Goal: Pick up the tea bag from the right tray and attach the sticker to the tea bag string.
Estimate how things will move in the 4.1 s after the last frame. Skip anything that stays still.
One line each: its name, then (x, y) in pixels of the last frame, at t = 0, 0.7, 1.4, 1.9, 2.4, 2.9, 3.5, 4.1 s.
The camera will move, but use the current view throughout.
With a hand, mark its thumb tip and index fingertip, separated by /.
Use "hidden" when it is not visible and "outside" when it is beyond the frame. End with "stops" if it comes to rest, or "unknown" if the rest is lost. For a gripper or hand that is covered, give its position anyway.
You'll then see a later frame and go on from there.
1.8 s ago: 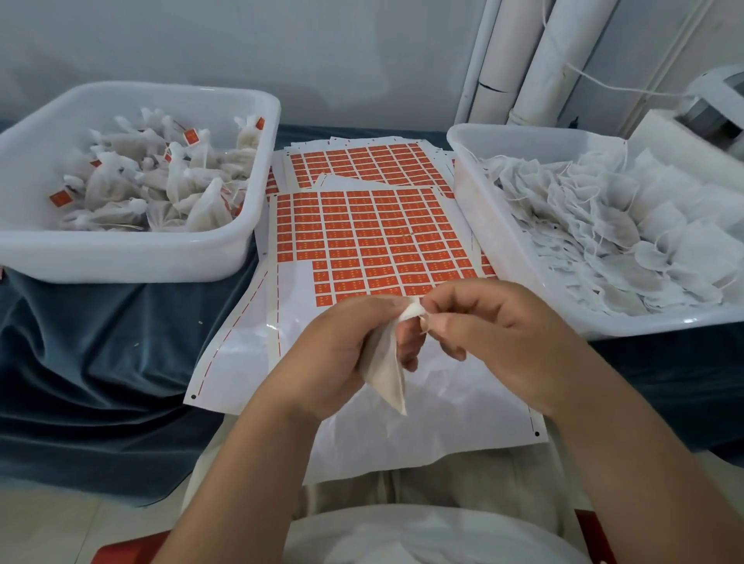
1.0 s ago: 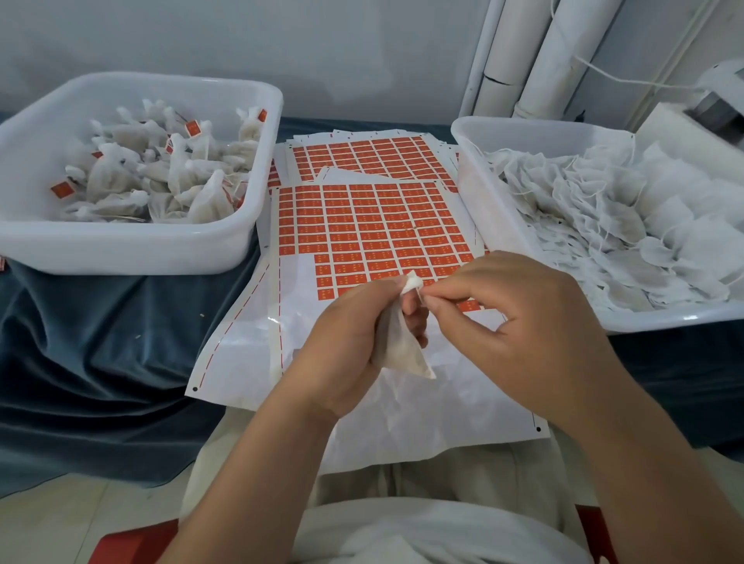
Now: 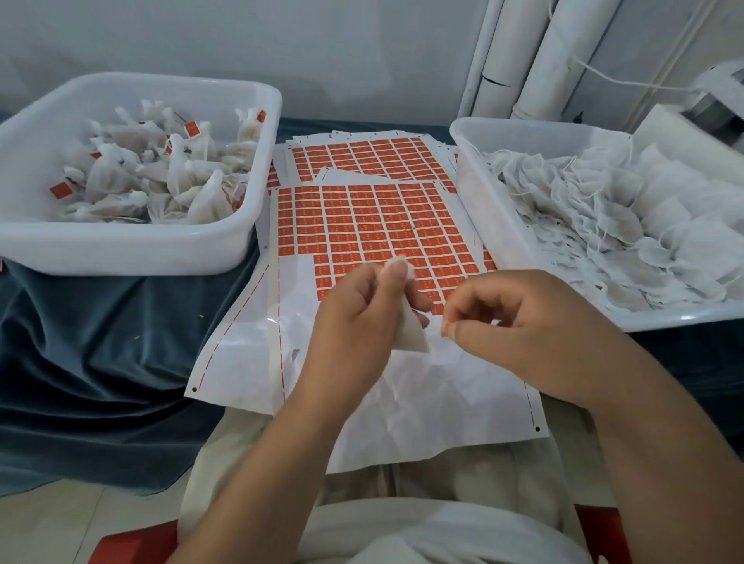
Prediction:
white tea bag with string: (408, 323) (396, 326) (409, 333) (403, 332) (395, 322) (389, 326) (401, 336) (400, 317)
left hand: (398, 258)/(421, 290) (396, 257)/(419, 302) (409, 261)/(439, 309) (406, 257)/(431, 305) (388, 247)/(420, 298) (399, 255)/(423, 312) (410, 255)/(433, 308) (407, 254)/(427, 276)
right hand: (451, 328)/(444, 336) (416, 285)/(411, 312) (434, 282)/(426, 287) (444, 284)/(425, 300) (454, 275)/(443, 283) (433, 285)/(433, 302) (453, 291)/(448, 305) (448, 288)/(441, 304)

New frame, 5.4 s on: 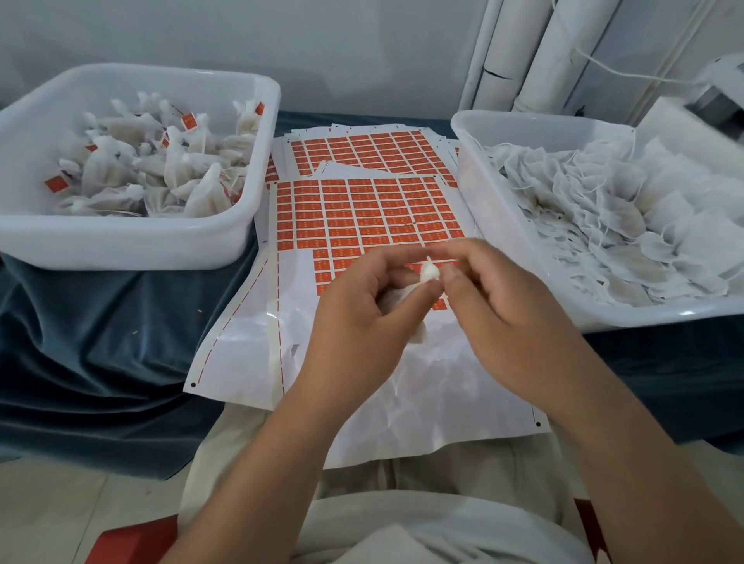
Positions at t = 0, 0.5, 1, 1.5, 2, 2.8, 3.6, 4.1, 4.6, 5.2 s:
white tea bag with string: (407, 302) (428, 299) (498, 324) hidden hidden hidden (471, 341) (426, 342) (432, 324) (396, 331)
small orange sticker with white back: hidden hidden hidden hidden hidden hidden (428, 260) (389, 253) (401, 275) (382, 257)
left hand: (438, 277)/(434, 251) (455, 287)/(456, 289) (396, 289)/(392, 297) (426, 326)/(422, 303) (425, 320)/(427, 304) (422, 318)/(429, 307) (404, 243)/(417, 250) (369, 249)/(385, 256) (387, 276)/(407, 280) (365, 253)/(378, 266)
right hand: (446, 266)/(422, 274) (453, 249)/(460, 306) (472, 249)/(485, 277) (429, 296)/(438, 307) (422, 307)/(416, 298) (425, 309)/(436, 312) (450, 261)/(436, 290) (425, 278)/(398, 268) (434, 267)/(412, 242) (419, 326)/(408, 330)

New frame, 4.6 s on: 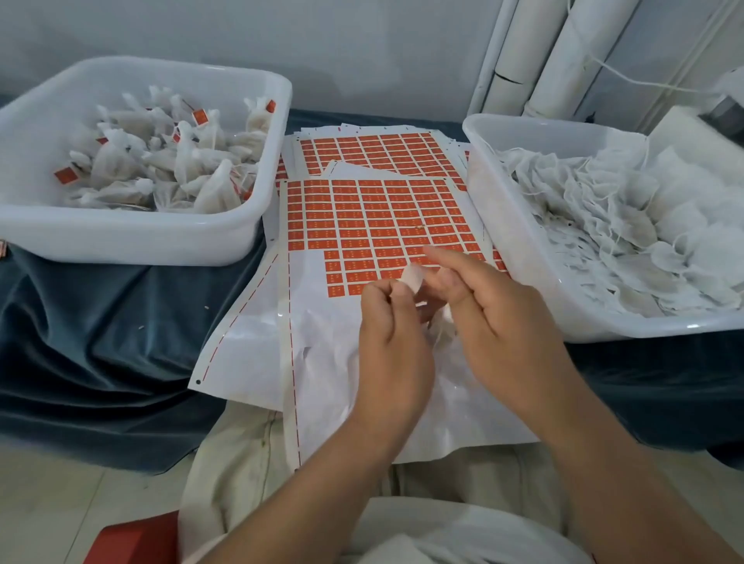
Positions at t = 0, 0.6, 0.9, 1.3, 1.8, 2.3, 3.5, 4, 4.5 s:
white tea bag with string: (443, 328) (405, 334) (394, 340) (434, 370) (432, 374) (394, 350) (379, 379) (382, 362) (382, 366)
small orange sticker with white back: (412, 278) (393, 259) (410, 265) (444, 312) (471, 329) (454, 308) (451, 339) (434, 309) hidden
left hand: (398, 278)/(417, 283) (376, 254)/(389, 268) (394, 255)/(396, 269) (440, 296)/(448, 304) (454, 315)/(460, 327) (416, 254)/(438, 321) (452, 326)/(450, 334) (429, 289)/(440, 292) (428, 289)/(436, 294)
right hand: (448, 271)/(424, 245) (430, 330)/(418, 334) (461, 310)/(460, 320) (452, 315)/(453, 331) (470, 304)/(475, 315) (464, 286)/(468, 299) (451, 284)/(451, 298) (435, 288)/(440, 317) (443, 299)/(440, 321)

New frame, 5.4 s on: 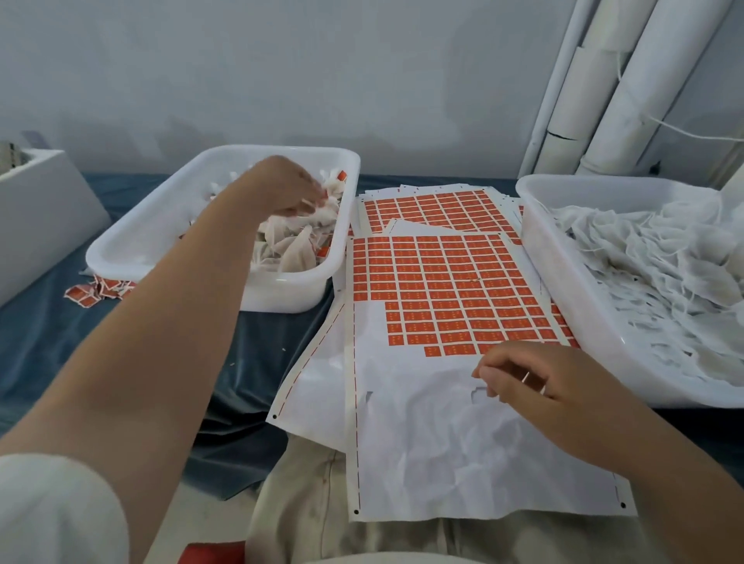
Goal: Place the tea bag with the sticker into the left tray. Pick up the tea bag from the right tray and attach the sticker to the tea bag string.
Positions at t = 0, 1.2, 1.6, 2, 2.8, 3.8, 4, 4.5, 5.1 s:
white tea bag with string: hidden hidden hidden (671, 290) (495, 365) (535, 380) (591, 396) hidden hidden
small orange sticker with white back: hidden hidden hidden hidden hidden hidden hidden (448, 345) (475, 334)
sheet of orange stickers: (451, 337) (451, 337) (451, 337) (451, 337) (451, 337) (451, 337) (451, 337) (455, 336) (473, 334)
left hand: (322, 199)/(318, 200) (476, 330)/(477, 352) (483, 334)/(485, 356) (489, 339)/(490, 361) (499, 325)/(508, 328) (513, 336)/(527, 367) (411, 335)/(385, 312) (417, 322)/(386, 305) (424, 342)/(440, 318)
right hand: (486, 373)/(476, 383) (712, 287)/(708, 306) (690, 280)/(709, 286) (674, 296)/(671, 291) (505, 337)/(500, 352) (619, 265)/(606, 302) (586, 282)/(556, 317) (480, 314)/(461, 334) (464, 343)/(471, 360)

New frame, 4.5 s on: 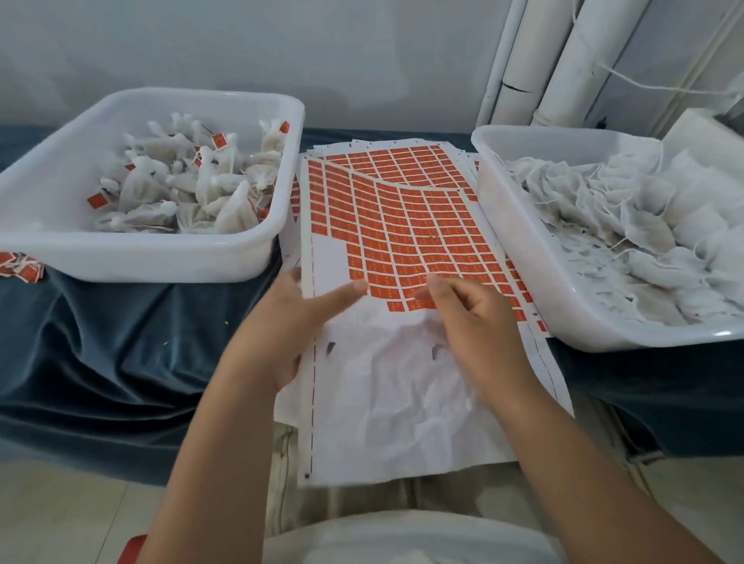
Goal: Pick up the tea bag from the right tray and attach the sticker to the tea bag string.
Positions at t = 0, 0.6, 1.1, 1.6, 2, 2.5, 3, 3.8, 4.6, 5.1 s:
white tea bag with string: hidden hidden hidden (494, 348) (482, 356) (465, 360) (453, 359) (403, 388) (401, 375) (400, 367)
small orange sticker with white back: (403, 305) (431, 292) (431, 292) (468, 263) (454, 270) (447, 274) (392, 255) (426, 300) (436, 314) (414, 292)
sheet of orange stickers: (407, 293) (423, 288) (415, 289) (413, 276) (411, 284) stops
left hand: (369, 282)/(338, 267) (378, 303)/(394, 277) (382, 303)/(394, 275) (371, 280)/(364, 253) (394, 270)/(391, 262) (439, 279)/(449, 273) (381, 258)/(392, 264) (423, 294)/(420, 312) (426, 279)/(448, 305) (394, 271)/(423, 288)
right hand: (435, 270)/(416, 293) (419, 301)/(427, 318) (426, 297)/(432, 318) (492, 255)/(476, 272) (485, 259)/(469, 286) (480, 264)/(454, 274) (451, 282)/(443, 236) (470, 270)/(459, 248) (460, 278)/(443, 262) (460, 274)/(446, 264)

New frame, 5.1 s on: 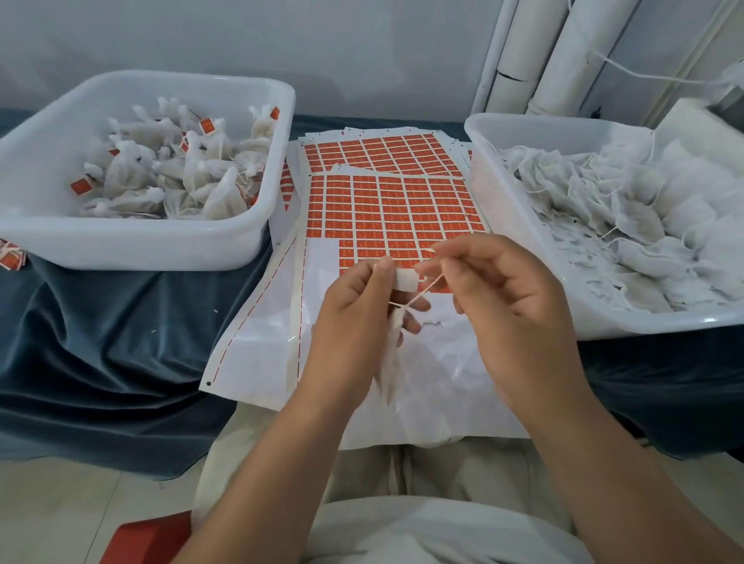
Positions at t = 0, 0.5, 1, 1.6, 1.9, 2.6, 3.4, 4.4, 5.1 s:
white tea bag with string: (389, 355) (395, 373) (400, 353) (394, 327) (397, 327) (392, 337) (391, 384) (376, 355) (394, 354)
small orange sticker with white back: (405, 280) hidden hidden hidden hidden (382, 303) (386, 341) (366, 306) (379, 304)
left hand: (384, 259)/(414, 276) (391, 315)/(432, 335) (405, 309)/(431, 328) (391, 281)/(422, 283) (400, 268)/(433, 288) (414, 287)/(434, 295) (440, 342)/(459, 349) (417, 293)/(421, 342) (426, 287)/(434, 341)
right hand: (449, 262)/(435, 251) (463, 253)/(446, 242) (459, 256)/(444, 244) (464, 258)/(450, 254) (466, 257)/(457, 257) (424, 314)/(425, 322) (424, 316)/(426, 329) (435, 322)/(420, 333) (446, 316)/(440, 336)

